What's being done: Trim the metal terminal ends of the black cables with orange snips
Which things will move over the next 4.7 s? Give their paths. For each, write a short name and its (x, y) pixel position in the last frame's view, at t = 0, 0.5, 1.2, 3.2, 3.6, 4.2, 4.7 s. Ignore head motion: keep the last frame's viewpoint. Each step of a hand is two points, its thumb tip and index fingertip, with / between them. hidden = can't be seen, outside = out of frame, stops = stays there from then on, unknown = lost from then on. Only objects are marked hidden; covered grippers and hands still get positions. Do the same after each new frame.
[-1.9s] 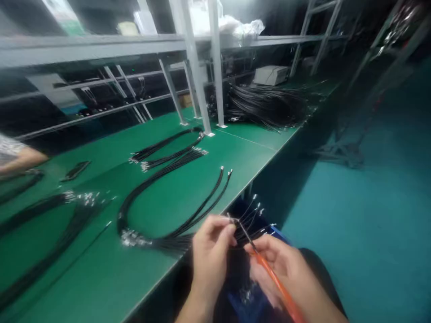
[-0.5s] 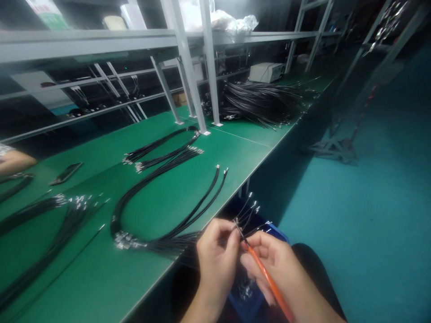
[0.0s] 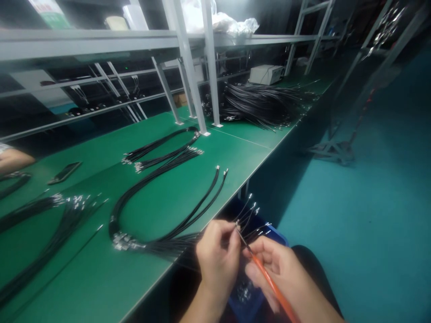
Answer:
orange snips: (266, 276) (287, 262) (252, 237) hidden (262, 243) (260, 232) (260, 236)
black cable with metal ends: (191, 222) (191, 222) (185, 232) outside outside (158, 271) (144, 280)
left hand: (234, 230)/(237, 231) (254, 233)/(255, 237) (223, 208)/(221, 206) (242, 242)/(244, 236) (243, 236)/(239, 236) (234, 226)/(240, 220) (227, 225)/(232, 223)
right hand: (239, 268)/(245, 263) (260, 245)/(264, 237) (240, 224)/(243, 226) unknown

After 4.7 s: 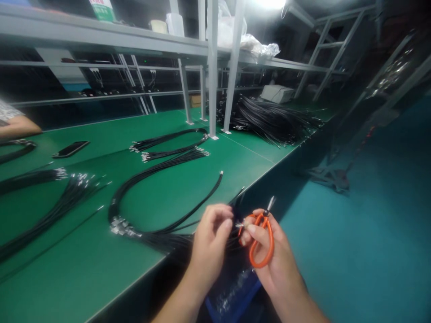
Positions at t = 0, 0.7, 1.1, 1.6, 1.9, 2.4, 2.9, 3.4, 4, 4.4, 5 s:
orange snips: (262, 236) (259, 233) (258, 235) (264, 260) (258, 273) (257, 267) (258, 265) (261, 272) (261, 272) (273, 267) (268, 232)
left hand: (232, 222)/(237, 220) (239, 230)/(239, 232) (240, 229)/(239, 233) (234, 225)/(231, 226) (229, 223)/(229, 224) (235, 227)/(236, 229) (237, 227)/(237, 229) (234, 227)/(236, 229) (236, 228)/(239, 231) (237, 227)/(241, 226) (247, 234)/(250, 235)
right hand: (250, 222)/(257, 216) (248, 222)/(256, 214) (241, 219)/(254, 211) (243, 246)/(250, 227) (232, 257)/(238, 248) (231, 248)/(242, 244) (237, 245)/(244, 247) (237, 256)/(245, 254) (237, 246)/(244, 252) (250, 245)/(261, 238) (253, 217)/(266, 210)

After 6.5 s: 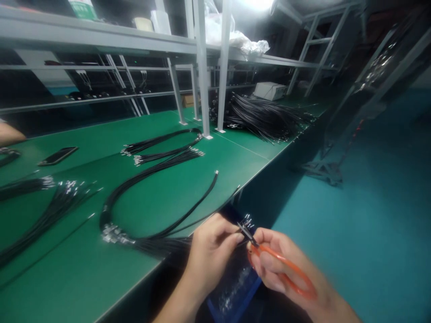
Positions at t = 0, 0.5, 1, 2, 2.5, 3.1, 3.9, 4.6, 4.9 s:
orange snips: (276, 262) (271, 278) (284, 243) (275, 234) (259, 239) (262, 239) (257, 231) (262, 270) (264, 237)
black cable with metal ends: (184, 229) (184, 229) (183, 228) (191, 240) (185, 241) (181, 242) (179, 245) (174, 244) (177, 244)
left hand: (240, 233)/(239, 240) (239, 231)/(240, 238) (233, 198)/(232, 196) (250, 236)/(248, 246) (247, 231)/(243, 230) (241, 227)/(240, 232) (236, 229)/(234, 235) (229, 224)/(227, 225) (235, 231)/(234, 235)
right hand: (257, 256)/(254, 252) (249, 274)/(253, 261) (265, 227)/(267, 219) (261, 220)/(265, 210) (245, 226)/(254, 216) (247, 227)/(253, 218) (242, 214)/(250, 207) (239, 256)/(242, 244) (243, 223)/(256, 212)

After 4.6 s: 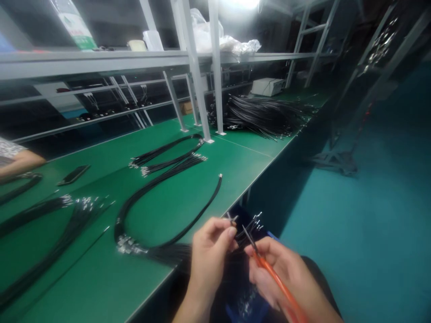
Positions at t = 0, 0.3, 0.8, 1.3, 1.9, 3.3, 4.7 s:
orange snips: (272, 274) (271, 239) (258, 248) (274, 281) (270, 270) (272, 274) (263, 239)
black cable with metal ends: (183, 251) (187, 251) (188, 252) (188, 251) (195, 247) stops
left hand: (235, 228)/(234, 229) (242, 235)/(241, 238) (244, 238)/(243, 241) (237, 230)/(236, 230) (245, 234)/(247, 236) (243, 233)/(245, 234) (247, 235)/(248, 240)
right hand: (248, 260)/(250, 248) (248, 227)/(260, 214) (244, 236)/(246, 226) (251, 274)/(253, 250) (243, 254)/(253, 250) (248, 257)/(255, 257) (249, 231)/(258, 218)

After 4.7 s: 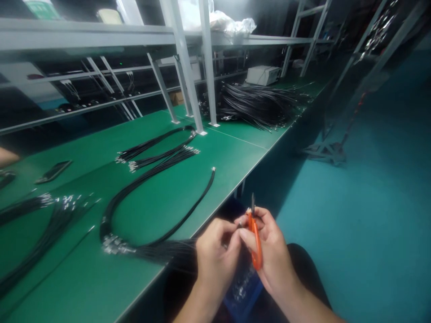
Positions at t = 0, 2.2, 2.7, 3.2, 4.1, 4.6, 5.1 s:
orange snips: (255, 235) hidden (276, 236) (275, 236) (265, 244) (258, 239) (256, 236)
black cable with metal ends: hidden (193, 265) (184, 253) (185, 254) (177, 262) (173, 257) (175, 256)
left hand: (239, 231)/(240, 237) (261, 228)/(264, 223) (251, 235)/(255, 242) (248, 237)/(253, 245) (243, 230)/(241, 237) (226, 229)/(235, 221) (239, 232)/(235, 237)

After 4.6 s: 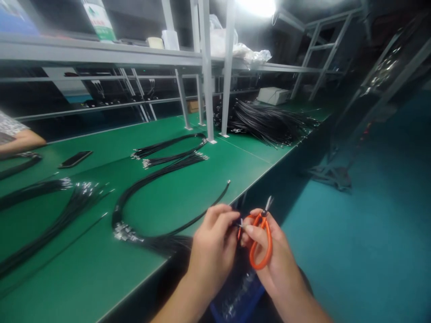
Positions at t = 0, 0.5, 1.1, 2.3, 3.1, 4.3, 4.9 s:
orange snips: (261, 238) (259, 235) (266, 232) (263, 268) (262, 265) (262, 274) (284, 253)
left hand: (232, 226)/(241, 220) (244, 230)/(240, 235) (241, 230)/(235, 236) (236, 226)/(233, 228) (239, 229)/(238, 234) (239, 229)/(239, 232) (249, 228)/(249, 231)
right hand: (249, 224)/(255, 216) (247, 220)/(254, 212) (248, 222)/(257, 211) (240, 252)/(246, 253) (240, 243)/(246, 248) (241, 259)/(248, 257) (266, 234)/(271, 229)

